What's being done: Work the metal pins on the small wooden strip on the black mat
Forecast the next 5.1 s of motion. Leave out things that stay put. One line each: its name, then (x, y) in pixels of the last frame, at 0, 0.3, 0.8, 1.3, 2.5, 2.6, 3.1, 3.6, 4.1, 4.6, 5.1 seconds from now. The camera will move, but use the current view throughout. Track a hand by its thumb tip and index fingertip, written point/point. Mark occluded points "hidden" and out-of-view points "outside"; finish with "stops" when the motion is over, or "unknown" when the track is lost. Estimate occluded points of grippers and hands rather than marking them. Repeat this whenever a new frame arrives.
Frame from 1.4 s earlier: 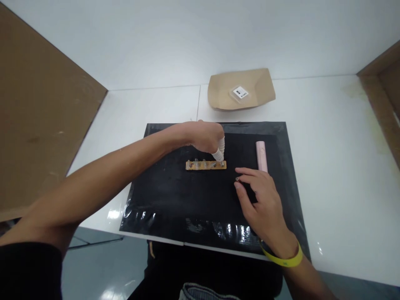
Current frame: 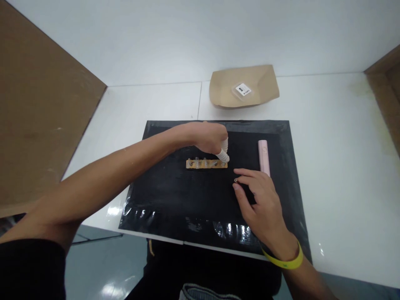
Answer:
left hand: (224, 160)/(222, 158) (226, 160)/(221, 159) (226, 157)/(224, 157) (226, 158)/(225, 154) (222, 162)/(226, 152) (222, 161)/(227, 153) (222, 160)/(227, 151) (225, 163)/(227, 155) (224, 162)/(227, 153) (236, 160)/(227, 153) (80, 183)/(130, 143)

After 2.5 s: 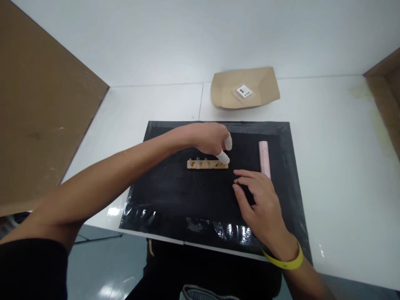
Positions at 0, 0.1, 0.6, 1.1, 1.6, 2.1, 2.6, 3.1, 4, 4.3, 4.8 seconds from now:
small metal-tipped stick tool: (236, 181) (235, 181) (235, 181) (235, 182) (234, 182) (235, 181) (238, 179) (235, 199) (247, 210) (229, 236) (223, 225)
left hand: (223, 162)/(227, 153) (223, 161)/(228, 153) (224, 161)/(228, 151) (226, 164)/(228, 156) (225, 163)/(228, 154) (237, 160)/(228, 154) (84, 182)/(133, 143) (40, 253)/(143, 184) (99, 243)/(181, 216) (139, 205)/(172, 192) (150, 205)/(187, 208)
right hand: (237, 185)/(234, 183) (237, 185)/(235, 183) (237, 185)/(234, 183) (237, 185)/(234, 183) (236, 185)/(233, 184) (236, 185)/(233, 183) (239, 182)/(237, 180) (236, 205)/(235, 200) (240, 211)/(236, 210) (218, 224)/(219, 231) (209, 217)/(219, 229)

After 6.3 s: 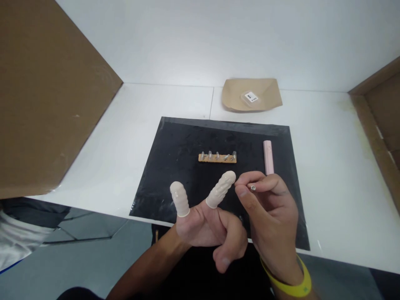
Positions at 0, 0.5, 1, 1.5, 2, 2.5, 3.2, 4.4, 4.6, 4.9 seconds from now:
small metal-tipped stick tool: (252, 187) (249, 189) (260, 184) (284, 185) (254, 191) (255, 189) (284, 196) (209, 209) (224, 217) (220, 206)
left hand: (180, 181)/(237, 177) (182, 181)/(239, 177) (182, 179)/(239, 177) (184, 179)/(241, 176) (188, 179)/(244, 175) (187, 181)/(246, 180) (208, 180)/(240, 159) (243, 93)/(248, 88) (245, 98)/(247, 95) (259, 93)/(259, 84)
right hand: (239, 186)/(253, 195) (235, 186)/(248, 194) (245, 183)/(261, 192) (265, 181)/(282, 192) (241, 189)/(254, 196) (242, 188)/(257, 196) (264, 191)/(284, 203) (213, 202)/(210, 214) (208, 213)/(218, 221) (196, 217)/(219, 210)

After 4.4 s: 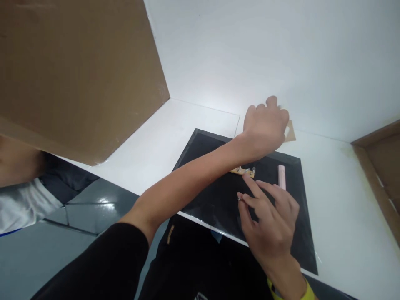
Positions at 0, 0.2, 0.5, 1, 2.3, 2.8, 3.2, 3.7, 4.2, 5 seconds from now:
small metal-tipped stick tool: (241, 197) (258, 198) (260, 186) (262, 189) (274, 202) (275, 178) (272, 174) (276, 175) stops
left hand: (273, 123)/(275, 121) (274, 127)/(274, 125) (284, 125)/(284, 120) (289, 125)/(289, 125) (278, 150)/(280, 147) (212, 163)/(214, 150) (238, 177)/(242, 164) (243, 174)/(244, 167) (242, 174)/(243, 171) (238, 173)/(243, 170)
right hand: (244, 194)/(242, 200) (246, 194)/(253, 201) (247, 187)/(254, 194) (248, 187)/(255, 193) (264, 199)/(272, 208) (274, 180)/(269, 178) (270, 175)/(269, 175) (274, 174)/(274, 176) stops

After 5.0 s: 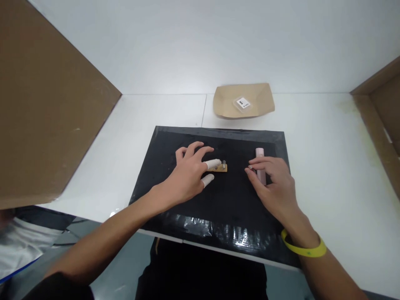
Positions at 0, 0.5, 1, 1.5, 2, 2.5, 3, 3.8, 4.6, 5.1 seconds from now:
left hand: (207, 172)/(214, 167) (209, 169)/(213, 166) (210, 169)/(212, 168) (213, 167)/(212, 168) (215, 165)/(211, 172) (213, 164)/(210, 162) (208, 171)/(210, 167) (207, 168)/(208, 170) (197, 185)/(194, 154) (194, 171)/(195, 162)

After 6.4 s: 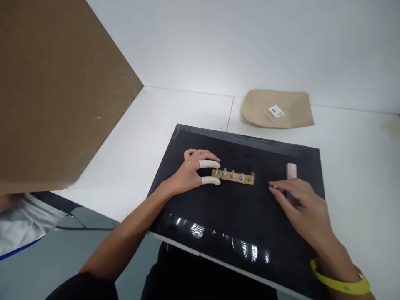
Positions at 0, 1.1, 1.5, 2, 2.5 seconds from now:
left hand: (220, 184)/(219, 169) (216, 184)/(217, 166) (216, 177)/(217, 172) stops

